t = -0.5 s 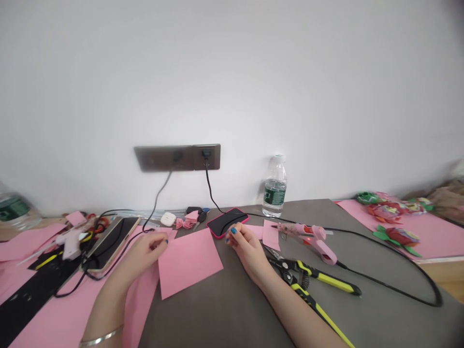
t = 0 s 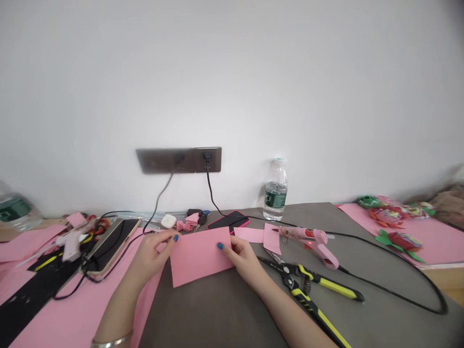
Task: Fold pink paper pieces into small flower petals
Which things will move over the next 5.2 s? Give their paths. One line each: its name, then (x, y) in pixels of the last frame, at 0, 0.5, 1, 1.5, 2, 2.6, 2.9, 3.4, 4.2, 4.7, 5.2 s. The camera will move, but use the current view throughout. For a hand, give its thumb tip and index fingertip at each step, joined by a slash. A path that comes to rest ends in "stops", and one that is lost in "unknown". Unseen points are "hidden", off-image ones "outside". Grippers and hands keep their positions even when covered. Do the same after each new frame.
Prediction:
pink paper piece: (202, 255) (204, 253) (209, 254) (215, 243) (220, 250) (222, 251) (210, 265) (196, 265) (202, 290) (208, 278) (210, 287)
left hand: (174, 238)/(180, 242) (178, 231)/(184, 229) (175, 239)/(170, 250) (209, 251)/(207, 223) (212, 279)/(215, 232) (210, 270)/(215, 234) (192, 236)/(195, 226) (202, 247)/(207, 255) (191, 259)/(193, 264) (197, 250)/(199, 255) (203, 251)/(208, 259)
right hand: (220, 242)/(214, 243) (222, 240)/(216, 241) (227, 235)/(221, 236) (231, 231)/(229, 239) (229, 231)/(229, 240) (237, 230)/(234, 247) (236, 231)/(241, 247) (223, 248)/(227, 250) (225, 242)/(218, 235) (223, 250)/(215, 252) (220, 249)/(214, 255)

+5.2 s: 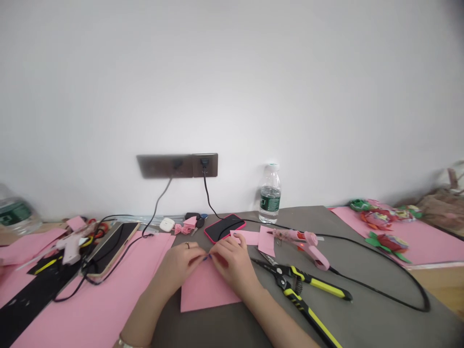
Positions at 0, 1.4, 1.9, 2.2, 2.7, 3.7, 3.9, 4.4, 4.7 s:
pink paper piece: (207, 288) (203, 252) (200, 294) (219, 294) (196, 318) (208, 319) (203, 298) (203, 245) (203, 248)
left hand: (200, 254)/(206, 261) (176, 232)/(177, 253) (191, 239)/(196, 223) (197, 242)/(194, 235) (193, 281)/(182, 286) (208, 269)/(200, 280) (190, 247)/(185, 256) (172, 226)/(176, 228) (176, 226)/(175, 226)
right hand: (216, 251)/(211, 257) (226, 235)/(222, 246) (217, 246)/(216, 250) (218, 243)/(220, 250) (221, 252)/(211, 258) (214, 269)/(219, 280) (221, 246)/(217, 258) (231, 232)/(225, 240) (238, 232)/(233, 247)

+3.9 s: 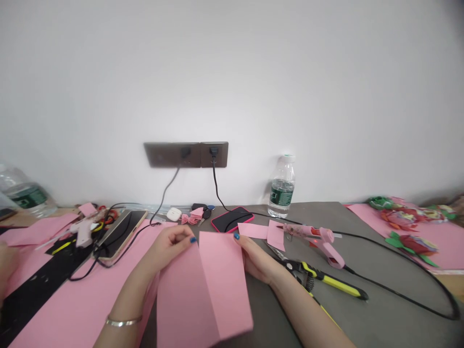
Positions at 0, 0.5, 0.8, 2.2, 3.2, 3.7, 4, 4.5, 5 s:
pink paper piece: (210, 288) (211, 235) (212, 239) (234, 235) (216, 239) (210, 239) (195, 259) (190, 267) (186, 282)
torn pink paper half: hidden hidden hidden (174, 238) (186, 289) stops
left hand: (197, 238)/(192, 246) (179, 216)/(182, 218) (183, 216)/(182, 216) (160, 212)/(163, 217) (207, 231)/(207, 228) (201, 232)/(204, 230) (189, 243)/(179, 252) (167, 253)/(166, 240) (145, 276)/(141, 261)
right hand: (229, 238)/(224, 249) (239, 225)/(232, 232) (247, 224)/(241, 239) (254, 223)/(256, 243) (229, 230)/(222, 228) (226, 232)/(225, 243) (224, 234)/(219, 247) (213, 261)/(203, 254) (217, 256)/(207, 250)

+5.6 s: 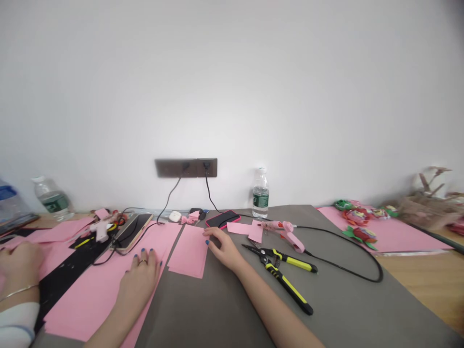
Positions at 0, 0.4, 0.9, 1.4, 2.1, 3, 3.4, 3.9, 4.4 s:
large pink paper sheet: hidden hidden hidden hidden hidden hidden (151, 279) (148, 282) (140, 280)
large pink paper sheet: (102, 290) (96, 288) (95, 291) (99, 295) (101, 291) (101, 291) (94, 284) (95, 283) (89, 285)
left hand: (149, 264)/(152, 258) (143, 258)/(147, 266) (151, 248)/(148, 255) (158, 258)/(161, 258) (156, 267)/(154, 253) (156, 265)/(155, 253) (152, 243)/(157, 238) (162, 243)/(165, 234) (155, 237)/(159, 231)
right hand: (210, 242)/(204, 237) (210, 240)/(205, 235) (212, 239)/(206, 235) (179, 232)/(175, 227) (172, 227)/(174, 223) (170, 225)/(173, 219) (170, 224)/(173, 218) (166, 221)/(168, 220) (160, 230)/(163, 226)

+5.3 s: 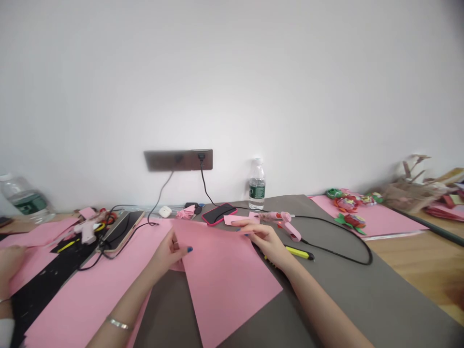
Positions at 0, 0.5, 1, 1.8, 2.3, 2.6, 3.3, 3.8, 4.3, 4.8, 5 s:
large pink paper sheet: (225, 276) (217, 270) (212, 271) (217, 274) stops
left hand: (193, 245)/(192, 230) (186, 254)/(201, 246) (167, 255)/(188, 243) (188, 276)/(197, 251) (192, 288)/(196, 255) (194, 296)/(197, 257) (194, 303)/(199, 260) stops
right hand: (245, 230)/(237, 235) (246, 221)/(242, 234) (235, 250)/(232, 229) (239, 256)/(232, 230) stops

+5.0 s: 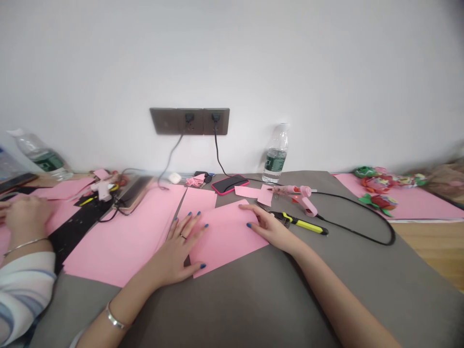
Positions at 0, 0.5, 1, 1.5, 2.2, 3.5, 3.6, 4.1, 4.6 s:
left hand: (202, 260)/(209, 226) (200, 260)/(217, 246) (198, 256)/(216, 245) (198, 255)/(216, 246) (196, 254)/(218, 253) stops
right hand: (248, 223)/(239, 207) (248, 223)/(239, 205) (259, 223)/(248, 198) stops

